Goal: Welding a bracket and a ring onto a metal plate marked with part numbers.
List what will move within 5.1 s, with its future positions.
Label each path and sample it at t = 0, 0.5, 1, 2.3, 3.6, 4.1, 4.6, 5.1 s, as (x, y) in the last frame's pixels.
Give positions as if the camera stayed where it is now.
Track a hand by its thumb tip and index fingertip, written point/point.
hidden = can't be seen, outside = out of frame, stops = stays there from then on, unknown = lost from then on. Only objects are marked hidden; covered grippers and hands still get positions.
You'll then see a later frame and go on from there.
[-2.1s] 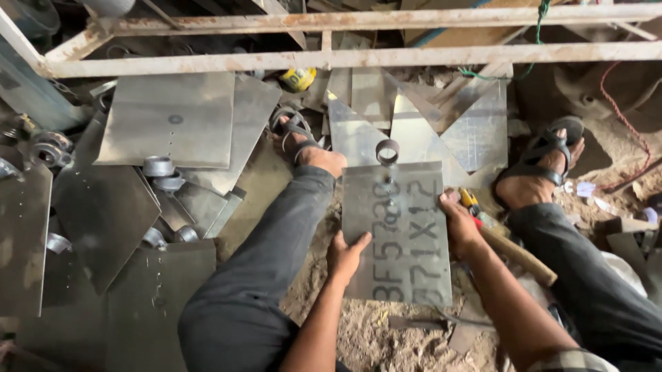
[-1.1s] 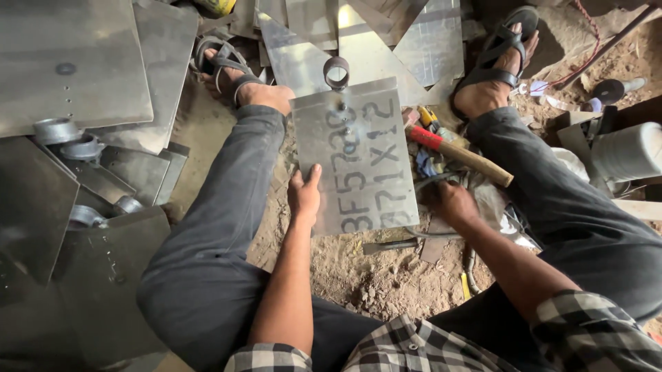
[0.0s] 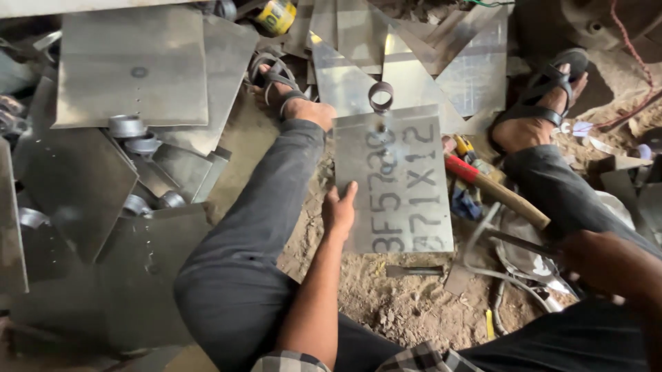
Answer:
numbered metal plate with ring: (393, 181) (392, 180) (387, 182) (388, 180) (382, 189) stops
small all-metal hammer: (525, 245) (522, 253) (419, 168) (398, 163) (413, 283) stops
right hand: (558, 261)/(559, 263) (558, 266)/(550, 253) (441, 202)/(439, 177) (415, 203)/(410, 185) (460, 245)/(458, 243) (451, 226)/(455, 221) (450, 225)/(459, 221) (449, 241)/(447, 240)

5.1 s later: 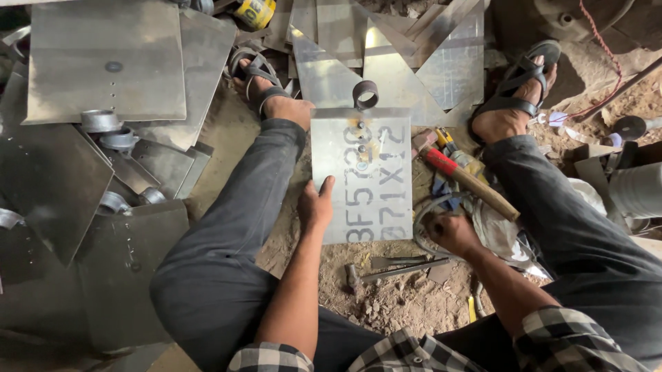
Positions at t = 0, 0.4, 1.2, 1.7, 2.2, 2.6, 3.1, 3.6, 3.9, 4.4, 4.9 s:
right hand: (428, 230)/(427, 229) (432, 233)/(429, 233) (384, 158)/(387, 153) (359, 132)/(360, 125) (366, 150)/(359, 144) (373, 151)/(370, 136) (362, 144)/(361, 133) (355, 140)/(360, 133) (358, 139)/(370, 133) (374, 149)/(365, 134) (381, 141)/(377, 134)

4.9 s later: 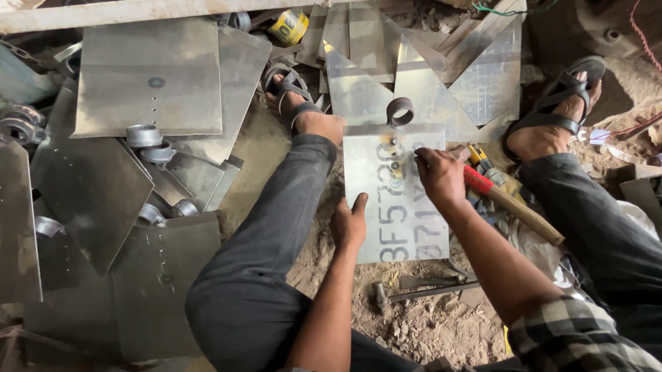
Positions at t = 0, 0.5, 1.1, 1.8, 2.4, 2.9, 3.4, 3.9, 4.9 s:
flat steel chisel: (426, 281) (426, 281) (427, 281) (488, 240) (418, 169) (429, 160) (417, 168) (416, 176) (421, 173)
right hand: (420, 160)/(415, 153) (423, 247)/(430, 247) (443, 281)/(444, 282) (497, 240)/(480, 230) (430, 176)/(426, 164) (436, 170)/(428, 162) (433, 174)/(425, 167) (430, 178)/(420, 172) (437, 171)/(425, 167)

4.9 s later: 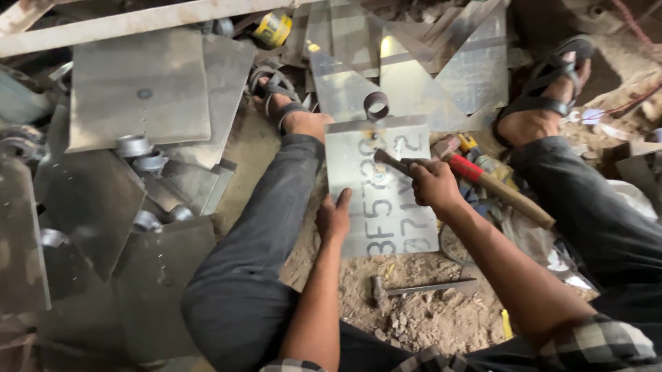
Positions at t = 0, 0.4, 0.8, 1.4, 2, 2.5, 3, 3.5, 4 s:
flat steel chisel: (399, 165) (413, 140) (405, 153) (398, 161) (411, 147) (413, 145) (406, 148) (396, 161) (396, 165)
right hand: (416, 162)/(406, 159) (424, 148)/(417, 153) (414, 160)/(406, 162) (412, 160)/(405, 156) (418, 155)/(409, 154) (420, 150)/(411, 152) (418, 150)/(410, 153) (411, 159)/(405, 164) (410, 161)/(404, 158)

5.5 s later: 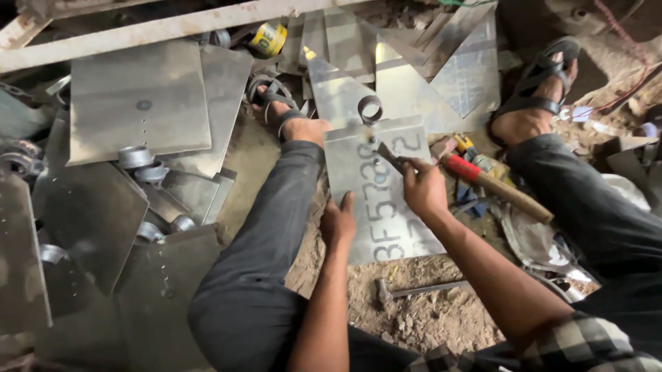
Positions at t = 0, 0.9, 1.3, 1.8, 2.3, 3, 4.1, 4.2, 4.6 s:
flat steel chisel: (398, 163) (408, 149) (406, 152) (406, 152) (405, 150) (403, 147) (407, 155) (415, 164) (426, 287)
small metal nut: (412, 191) (412, 191) (407, 195) (405, 191) (370, 143) hidden hidden hidden hidden
left hand: (352, 193)/(340, 197) (350, 193)/(338, 199) (348, 193)/(340, 201) (347, 192)/(340, 200) (348, 192)/(336, 191) (349, 191)/(344, 198) (349, 192)/(339, 199) (348, 192)/(338, 200) (346, 181)/(330, 186)
right hand: (411, 159)/(411, 156) (418, 168)/(407, 146) (409, 205)/(403, 192) (401, 197)/(404, 189) (367, 154)/(371, 146) (406, 149)/(407, 139) (410, 175)/(415, 148) (416, 182)/(421, 169) (443, 289)/(432, 286)

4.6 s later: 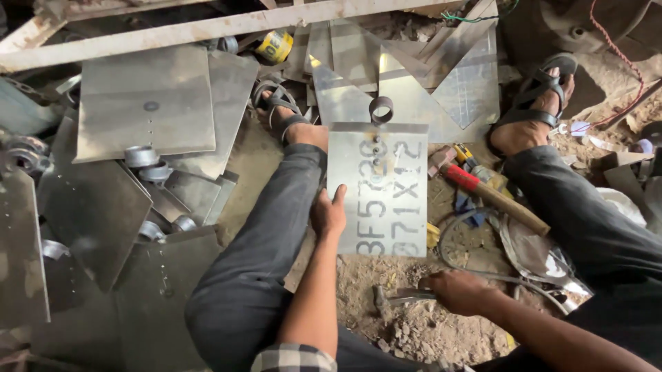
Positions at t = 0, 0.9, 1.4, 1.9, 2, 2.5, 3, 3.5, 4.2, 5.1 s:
hammer with red-banded wooden handle: (491, 194) (491, 194) (491, 194) (491, 194) (491, 194) (484, 196) (475, 194) (471, 192) (404, 297) (423, 299)
left hand: (344, 186)/(329, 190) (347, 195)/(338, 198) (349, 200)/(338, 205) (351, 204)/(336, 208) (353, 205)/(333, 207) (353, 202)/(323, 196) (425, 251)/(411, 234) (431, 245)/(423, 233) (345, 203)/(349, 221) (388, 230)/(385, 224)
right hand: (436, 294)/(426, 291) (458, 265)/(452, 251) (477, 245)/(474, 228) (469, 242)/(463, 225) (468, 242)/(460, 224) (507, 191)/(505, 182) (464, 192)/(481, 182) (466, 195)/(470, 193) (407, 305)/(404, 293) outside

